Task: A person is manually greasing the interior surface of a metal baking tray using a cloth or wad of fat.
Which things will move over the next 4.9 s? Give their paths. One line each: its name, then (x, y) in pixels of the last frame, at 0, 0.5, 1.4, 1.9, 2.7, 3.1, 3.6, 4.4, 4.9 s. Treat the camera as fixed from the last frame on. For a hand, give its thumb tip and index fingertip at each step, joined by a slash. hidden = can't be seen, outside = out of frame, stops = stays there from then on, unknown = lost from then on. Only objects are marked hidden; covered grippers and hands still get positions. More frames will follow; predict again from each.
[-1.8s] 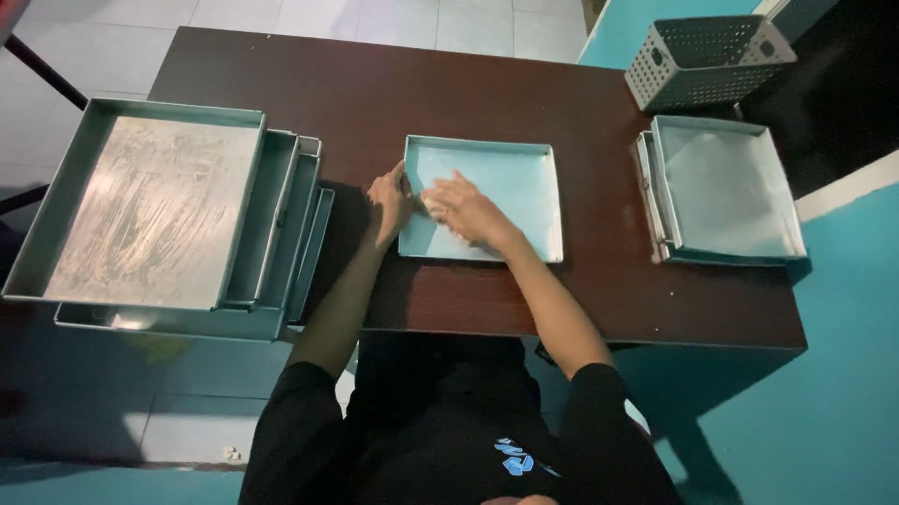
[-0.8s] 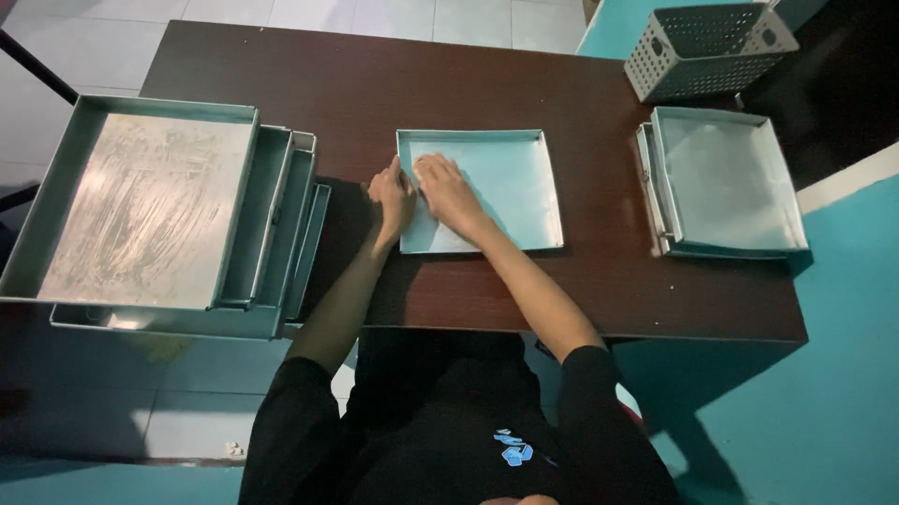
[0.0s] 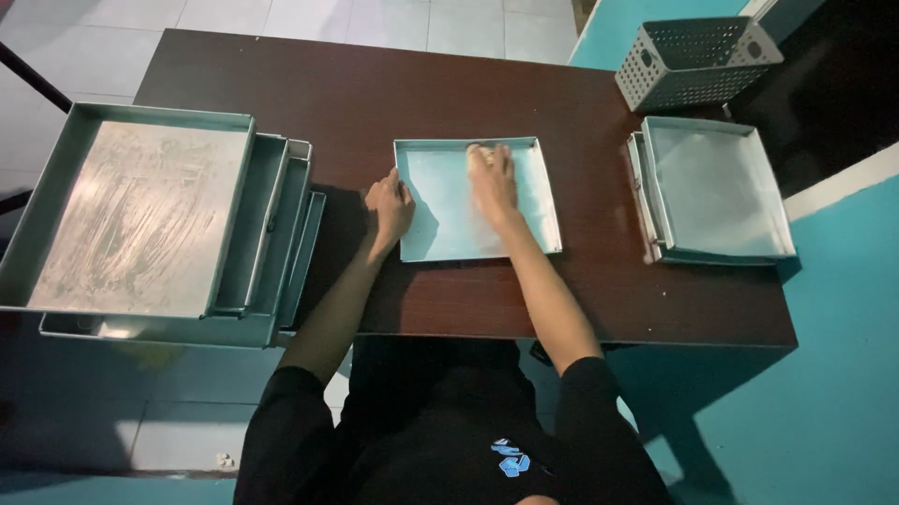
small rectangular metal baking tray: (475, 198) (477, 200) (474, 202) (468, 195) (459, 175) (458, 178) (457, 172) (469, 185) (471, 186)
crumpled beige and red cloth: (485, 161) (423, 182) (509, 168) (495, 182) (504, 168) (436, 200) (502, 171) (431, 206) (498, 173)
left hand: (405, 182)/(407, 183) (399, 186)/(400, 181) (401, 193)/(396, 186) (396, 162)/(384, 176) (390, 170)/(387, 188) (385, 163)/(392, 180) (395, 183)/(365, 168) (391, 175)/(387, 183) (388, 169)/(394, 188)
right hand: (471, 175)/(473, 151) (422, 194)/(411, 174) (510, 179)/(518, 139) (483, 199)/(487, 167) (504, 184)/(502, 162) (438, 225)/(424, 198) (510, 188)/(502, 164) (450, 222)/(432, 196) (497, 190)/(498, 169)

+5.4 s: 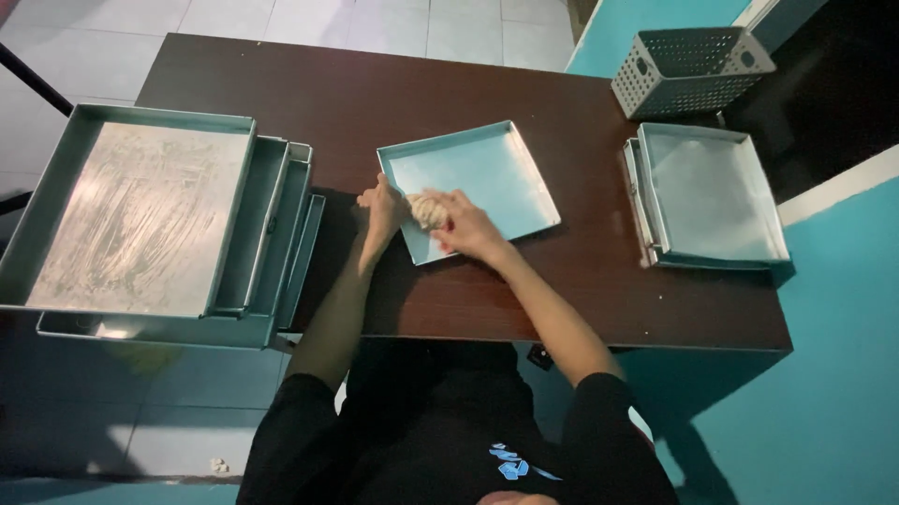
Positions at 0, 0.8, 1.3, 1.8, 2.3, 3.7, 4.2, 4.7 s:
small rectangular metal baking tray: (468, 191) (469, 196) (475, 204) (480, 208) (480, 207) (485, 210) (484, 207) (491, 218)
crumpled beige and red cloth: (428, 213) (427, 223) (514, 178) (431, 224) (465, 198) (438, 204) (518, 168) (430, 199)
left hand: (385, 163)/(390, 191) (392, 171)/(391, 189) (403, 185)/(399, 188) (405, 185)/(402, 188) (404, 186)/(401, 183) (409, 190)/(406, 190) (409, 185)/(408, 190) (418, 195)/(413, 199)
right hand: (432, 238)/(423, 197) (423, 243)/(423, 211) (515, 184)/(524, 166) (445, 238)/(428, 215) (465, 213)/(453, 191) (439, 214)/(439, 195) (520, 171)/(535, 154) (436, 215)/(429, 189)

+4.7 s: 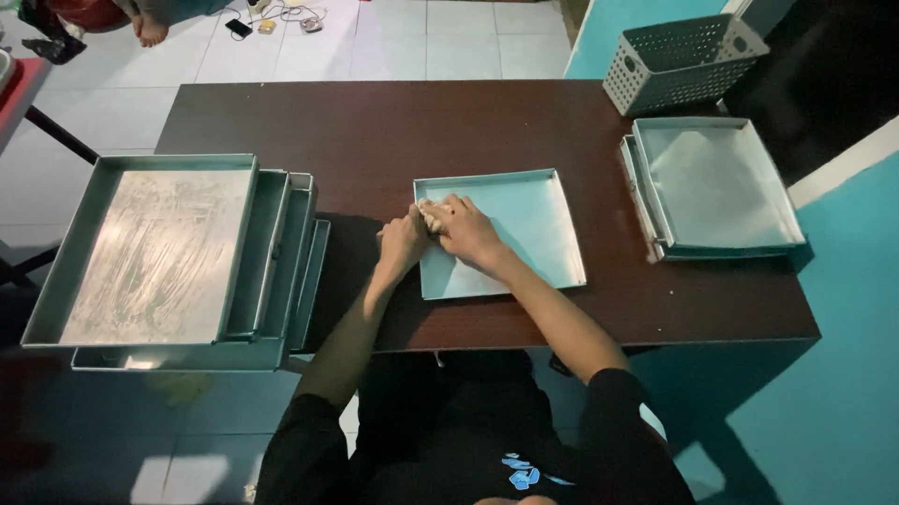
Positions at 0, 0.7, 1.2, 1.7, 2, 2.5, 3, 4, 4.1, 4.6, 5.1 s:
small rectangular metal baking tray: (496, 233) (489, 226) (469, 222) (452, 215) (450, 211) (471, 214) (474, 212) (491, 227) stops
crumpled beige and red cloth: (433, 220) (520, 180) (507, 195) (496, 218) (479, 224) (424, 245) (517, 198) (445, 217) (466, 202) (456, 196) (436, 245)
left hand: (421, 217)/(417, 221) (413, 208)/(411, 213) (383, 186)/(385, 209) (363, 181)/(372, 203) (368, 189)/(375, 208) (393, 195)/(393, 203) (390, 190)/(404, 214) (415, 212)/(410, 201) (415, 214)/(412, 203) stops
right hand: (440, 234)/(431, 210) (524, 184)/(526, 175) (507, 204)/(507, 184) (493, 233)/(495, 202) (471, 244)/(477, 212) (420, 269)/(418, 230) (509, 209)/(524, 183) (453, 232)/(447, 205) (470, 217)/(468, 193) (472, 211)/(459, 187) (447, 257)/(427, 244)

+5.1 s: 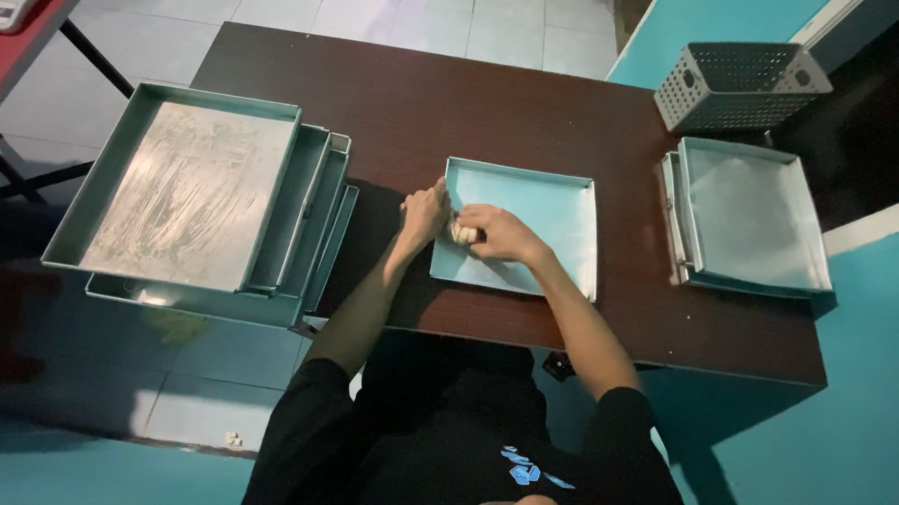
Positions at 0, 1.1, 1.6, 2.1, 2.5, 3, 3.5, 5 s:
small rectangular metal baking tray: (517, 229) (491, 197) (505, 215) (510, 215) stops
crumpled beige and red cloth: (464, 231) (525, 230) (460, 244) (490, 215) (542, 191) (538, 191) (463, 226) (461, 249)
left hand: (445, 195)/(445, 191) (411, 165)/(417, 188) (422, 187)/(421, 186) (436, 191)/(434, 181) (438, 189)/(434, 184) (438, 187)/(433, 187) (442, 185)/(436, 190) (441, 204)/(428, 179)
right hand: (472, 245)/(454, 229) (539, 243)/(523, 221) (472, 256)/(453, 233) (500, 228)/(492, 205) (543, 200)/(549, 181) (539, 197)/(546, 178) (455, 235)/(450, 213) (458, 245)/(458, 239)

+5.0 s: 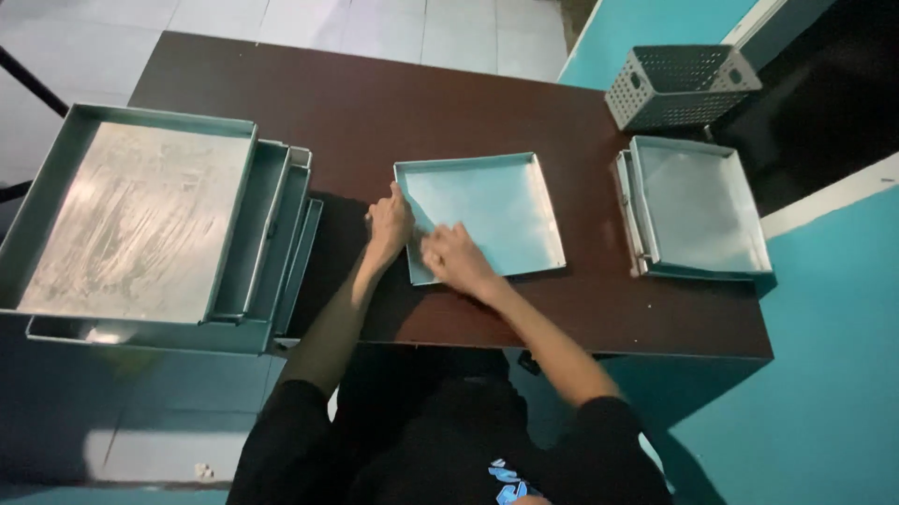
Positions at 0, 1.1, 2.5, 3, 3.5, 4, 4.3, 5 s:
crumpled beige and red cloth: (430, 252) (430, 230) (481, 180) (421, 218) (443, 264) (478, 233) (518, 221) (460, 185)
right hand: (427, 249)/(426, 242) (425, 235)/(426, 218) (475, 186)/(480, 175) (421, 240)/(413, 221) (448, 249)/(442, 236) (473, 237)/(467, 231) (508, 229)/(512, 207) (454, 187)/(454, 176)

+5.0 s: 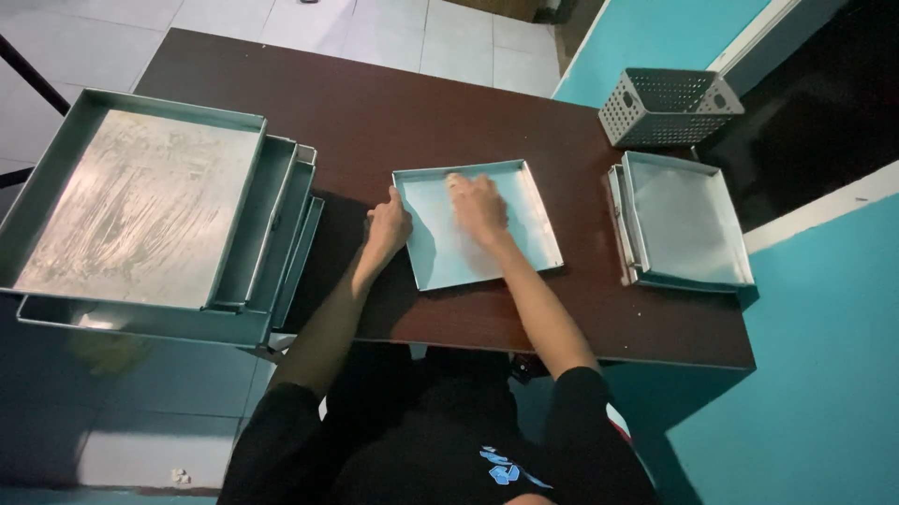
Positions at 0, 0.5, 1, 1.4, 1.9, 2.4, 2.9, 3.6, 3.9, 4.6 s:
crumpled beige and red cloth: (461, 191) (493, 185) (440, 203) (506, 188) (422, 208) (516, 184) (419, 205) (513, 178) (474, 179) (420, 216)
left hand: (405, 215)/(392, 189) (398, 212)/(390, 187) (399, 208)/(390, 186) (400, 207)/(395, 187) (409, 201)/(402, 189) (404, 203)/(400, 186) (405, 200)/(400, 185) (402, 198)/(399, 187) (406, 194)/(403, 201) (410, 193)/(405, 187)
right hand: (456, 192)/(455, 182) (486, 187)/(485, 183) (440, 215)/(440, 202) (503, 196)/(507, 191) (422, 217)/(414, 199) (516, 196)/(523, 187) (424, 219)/(413, 185) (508, 189)/(513, 184) (469, 194)/(464, 169) (423, 232)/(412, 212)

